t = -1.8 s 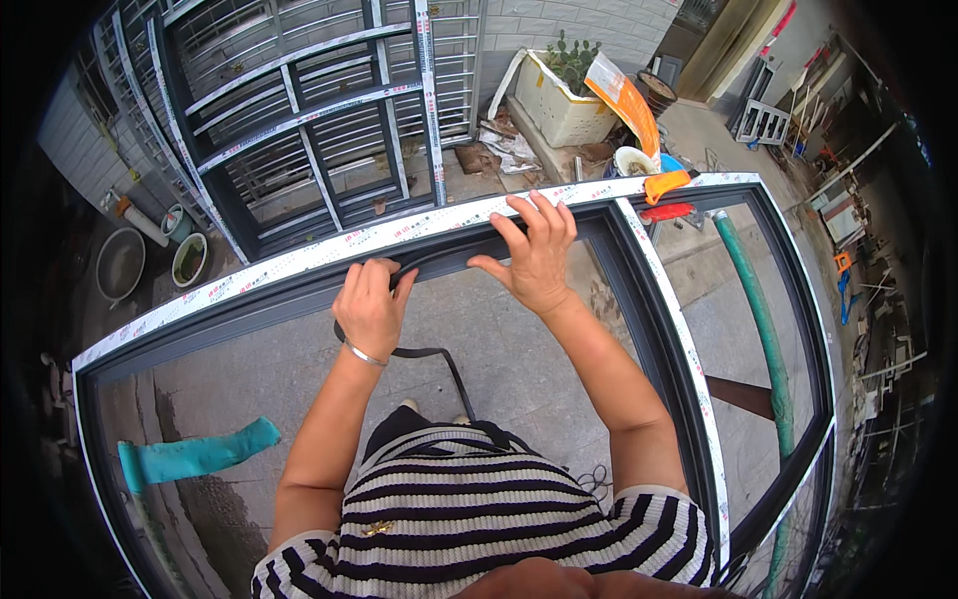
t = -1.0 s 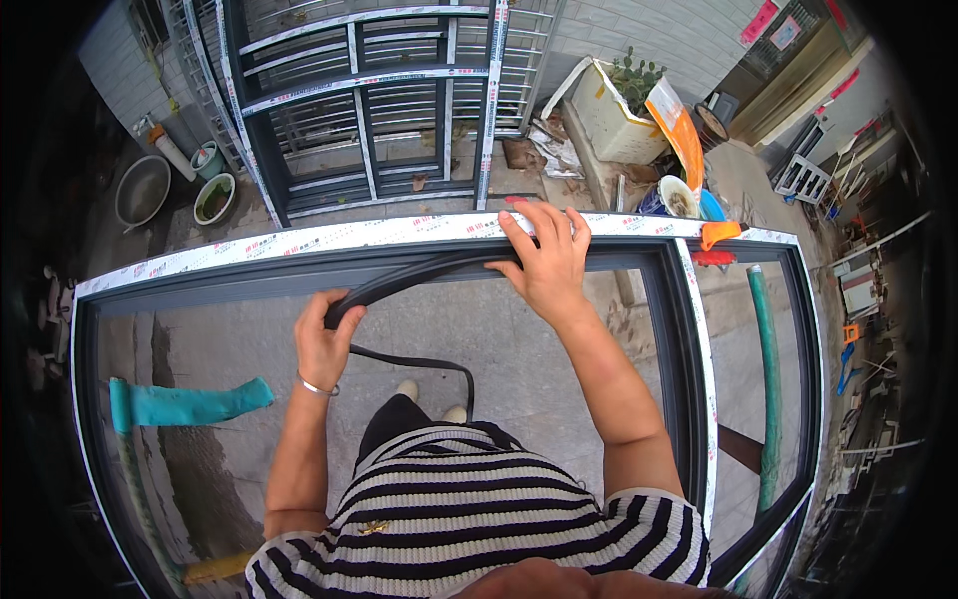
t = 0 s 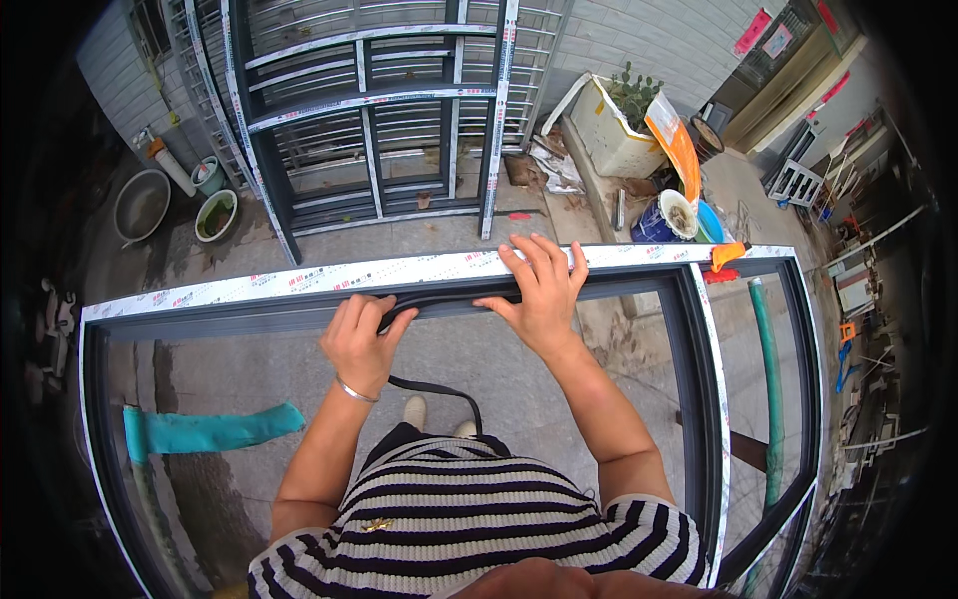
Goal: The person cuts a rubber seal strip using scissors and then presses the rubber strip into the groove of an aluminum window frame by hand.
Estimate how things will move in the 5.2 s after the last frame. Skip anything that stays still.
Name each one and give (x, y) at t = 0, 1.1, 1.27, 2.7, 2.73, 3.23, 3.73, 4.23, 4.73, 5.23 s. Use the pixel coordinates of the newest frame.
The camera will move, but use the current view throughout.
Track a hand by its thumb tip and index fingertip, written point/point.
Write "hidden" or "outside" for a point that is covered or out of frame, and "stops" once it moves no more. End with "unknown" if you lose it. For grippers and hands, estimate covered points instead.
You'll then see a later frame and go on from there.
black rubber seal strip: (437, 297) (452, 311) (447, 317) (442, 275) (443, 275) (478, 270) (508, 267) (546, 263) (552, 252) (548, 255)
left hand: (409, 315)/(390, 306) (415, 326)/(408, 315) (413, 326)/(407, 318) (426, 295)/(440, 247) (430, 294)/(445, 246) (474, 291)/(487, 244) (504, 288)/(523, 237) (544, 279)/(564, 237) (564, 272)/(589, 231) (540, 274)/(580, 232)
right hand: (481, 307)/(507, 251) (481, 313)/(505, 262) (479, 315)/(505, 263) (485, 292)/(504, 244) (484, 292)/(503, 243) (510, 291)/(530, 237) (536, 285)/(561, 234) (578, 280)/(598, 236) (577, 273)/(598, 232) (623, 260)/(617, 228)

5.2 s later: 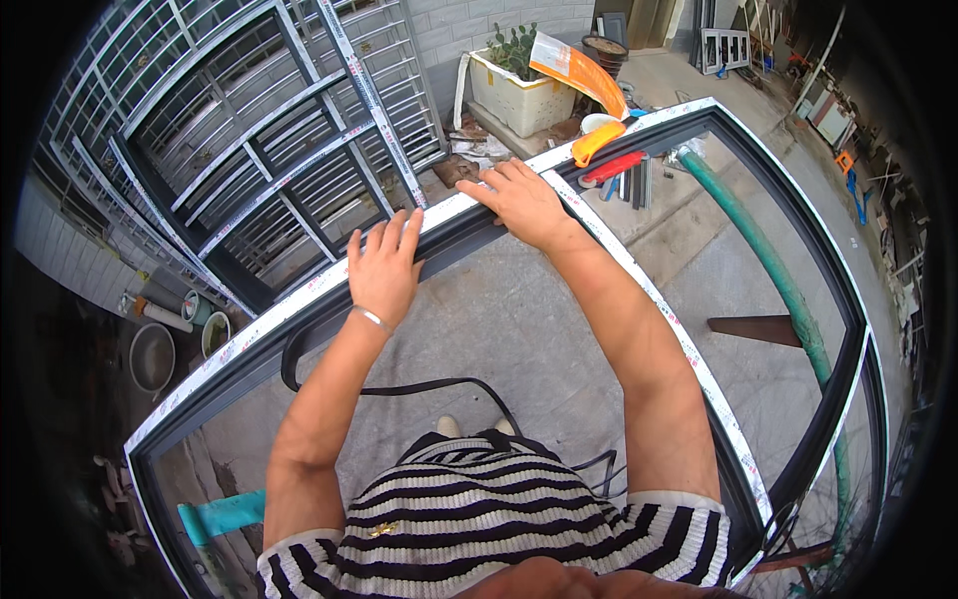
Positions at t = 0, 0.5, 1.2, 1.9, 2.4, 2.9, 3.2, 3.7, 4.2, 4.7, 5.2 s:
black rubber seal strip: (442, 240) (304, 342) (362, 356) (337, 401) (298, 524) (312, 474) (317, 515) (229, 519) (284, 561) (266, 556) (272, 574)
left hand: (416, 262)/(418, 210) (283, 362)/(262, 334) (345, 486)/(337, 479) (536, 518)/(534, 520) (512, 544)/(509, 509) (445, 560)/(432, 546) outside/(353, 595) (247, 554)/(245, 536) outside (214, 533)/(221, 537) outside/(270, 587)
right hand: (494, 208)/(461, 184) (513, 203)/(487, 174) (433, 390)/(422, 370) (361, 437)/(374, 433) (172, 448)/(172, 475) unknown

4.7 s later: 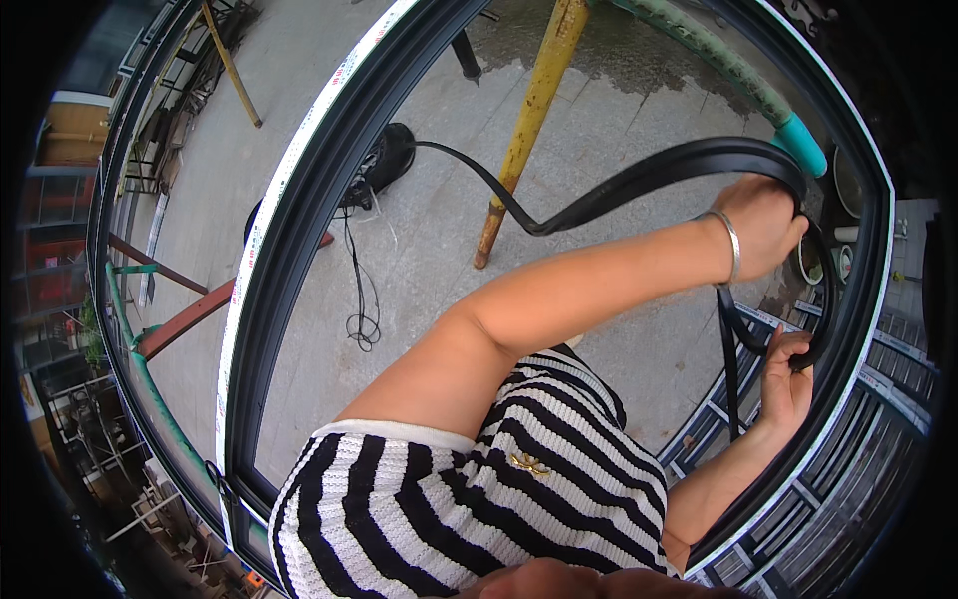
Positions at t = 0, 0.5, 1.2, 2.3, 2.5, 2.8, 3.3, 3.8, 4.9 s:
black rubber seal strip: (704, 157) (699, 191) (714, 271) (822, 278) (829, 289) (854, 331) (808, 395) (791, 429) (787, 428)
left hand: (799, 227)/(784, 209) (672, 67)/(685, 122) (690, 111)/(679, 114) (728, 7)/outside (806, 46)/(799, 18) (868, 205)/(852, 188) (824, 331)/(836, 328) (805, 331)/(826, 340) (805, 329)/(822, 332)
right hand: (806, 345)/(788, 325) (712, 237)/(717, 219) (715, 384)/(732, 388) (749, 428)/(772, 426) (744, 428)/(763, 432) (751, 440)/(762, 452) (748, 435)/(769, 448) (678, 509)/(685, 531) (688, 505)/(689, 520)

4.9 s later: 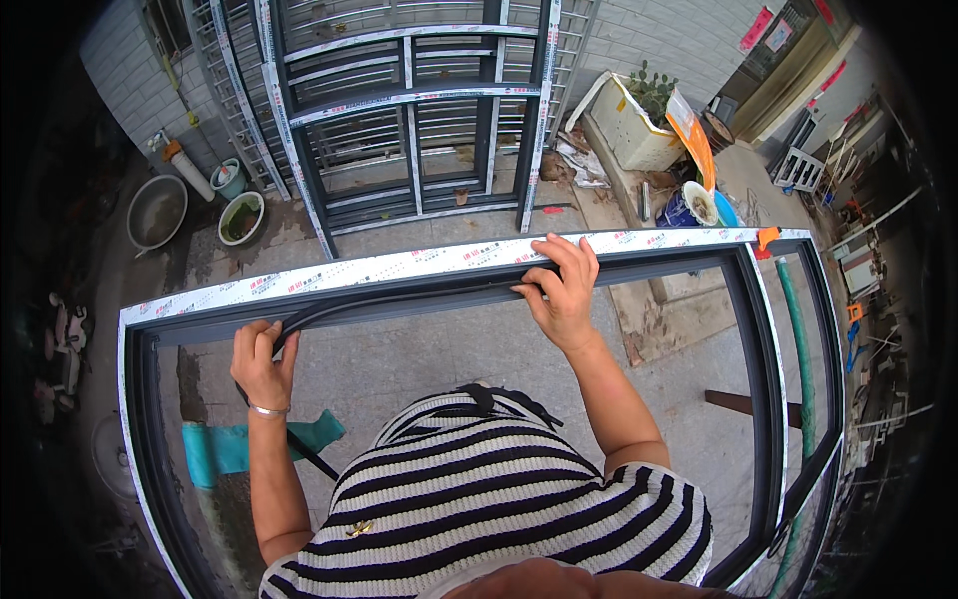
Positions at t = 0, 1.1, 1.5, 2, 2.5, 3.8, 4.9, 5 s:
black rubber seal strip: (374, 298) (380, 304) (410, 296) (412, 295) (412, 294) (385, 306) (401, 300) (408, 297)
left hand: (293, 336)/(277, 327) (322, 318)/(306, 313) (343, 309)/(318, 287) (364, 312)/(341, 264) (359, 312)/(340, 264) (341, 320)/(315, 316) (354, 313)/(340, 264) (356, 314)/(345, 262)
right hand: (517, 288)/(529, 281) (504, 292)/(519, 281) (498, 293)/(516, 269) (477, 300)/(489, 245) (482, 298)/(490, 243) stops

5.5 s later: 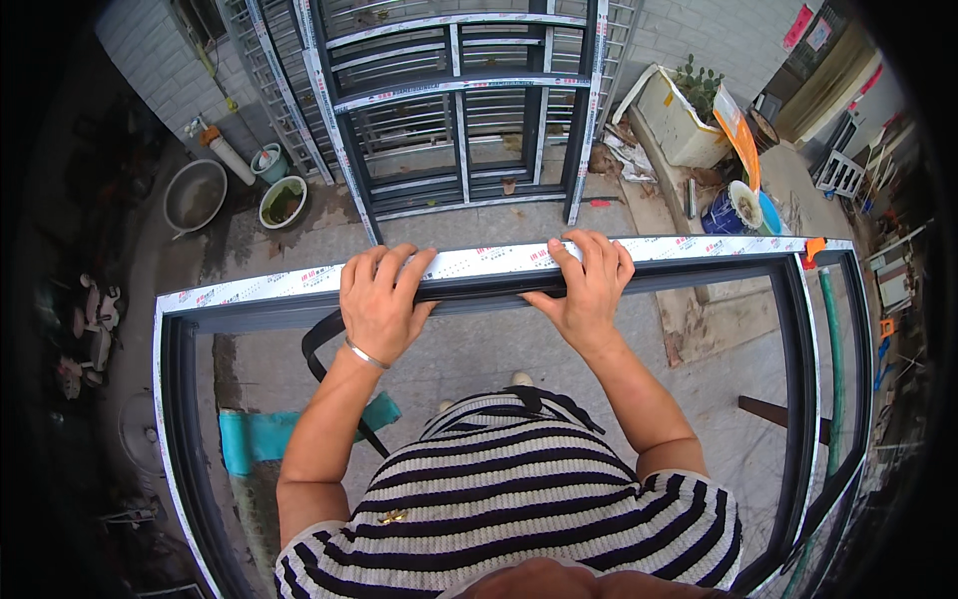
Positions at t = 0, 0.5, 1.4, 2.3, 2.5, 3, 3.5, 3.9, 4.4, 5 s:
black rubber seal strip: (476, 291) (461, 291) (500, 283) (531, 279) (531, 280) (525, 274) (466, 298) (331, 322) (330, 334) (286, 370)
left hand: (430, 304)/(428, 250) (452, 301)/(450, 249) (493, 292)/(507, 245) (539, 288)/(560, 240) (528, 291)/(556, 235) (517, 291)/(542, 235) (619, 280)/(646, 237) (441, 303)/(419, 245) (300, 384)/(296, 370) (227, 446)/(198, 451)
right hand: (528, 297)/(552, 243) (490, 302)/(505, 247) (522, 294)/(539, 234) (576, 287)/(593, 234) (590, 287)/(611, 236) (621, 282)/(638, 236) (645, 281)/(655, 236) (660, 279)/(670, 236) (618, 288)/(638, 230) (394, 342)/(366, 310)

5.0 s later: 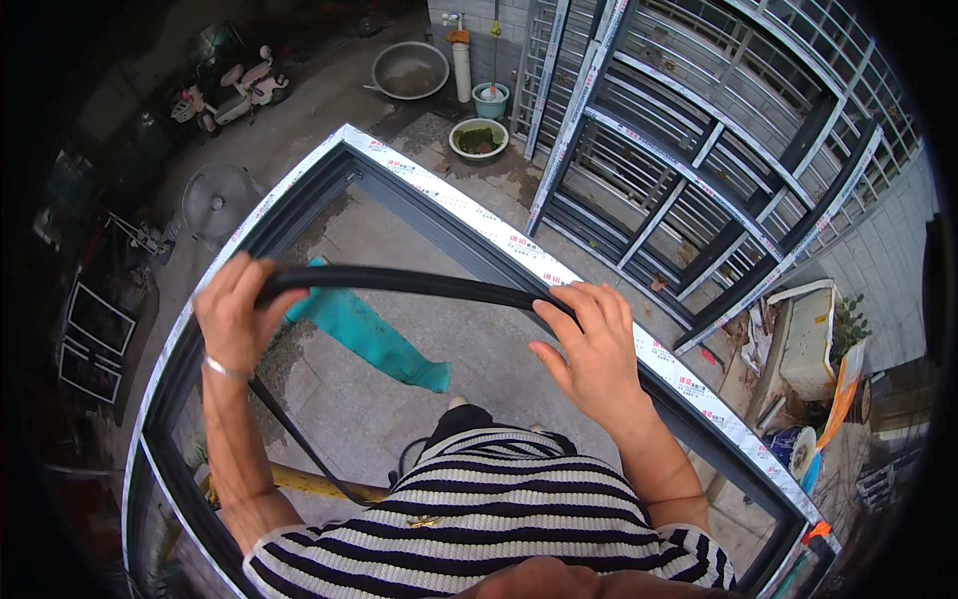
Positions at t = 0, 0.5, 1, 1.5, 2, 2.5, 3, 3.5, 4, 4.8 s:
black rubber seal strip: (412, 282) (431, 237) (435, 239) (435, 231) (441, 231) (446, 235) (462, 244) (474, 248) (498, 269) (533, 293)
left hand: (308, 295)/(278, 275) (374, 208)/(366, 186) (385, 213)/(377, 192) (389, 209)/(383, 190) (399, 205)/(400, 178) (407, 214)/(431, 174) (427, 231)/(454, 190) (444, 244)/(479, 202) (473, 262)/(510, 218) (526, 297)/(565, 256)
right hand: (536, 348)/(542, 308) (497, 301)/(512, 281) (512, 286)/(514, 283) (510, 284)/(512, 283) (504, 281)/(511, 271) (492, 279)/(501, 222) (481, 269)/(501, 223) (483, 266)/(503, 222) (517, 292)/(543, 242) (547, 320)/(585, 271)

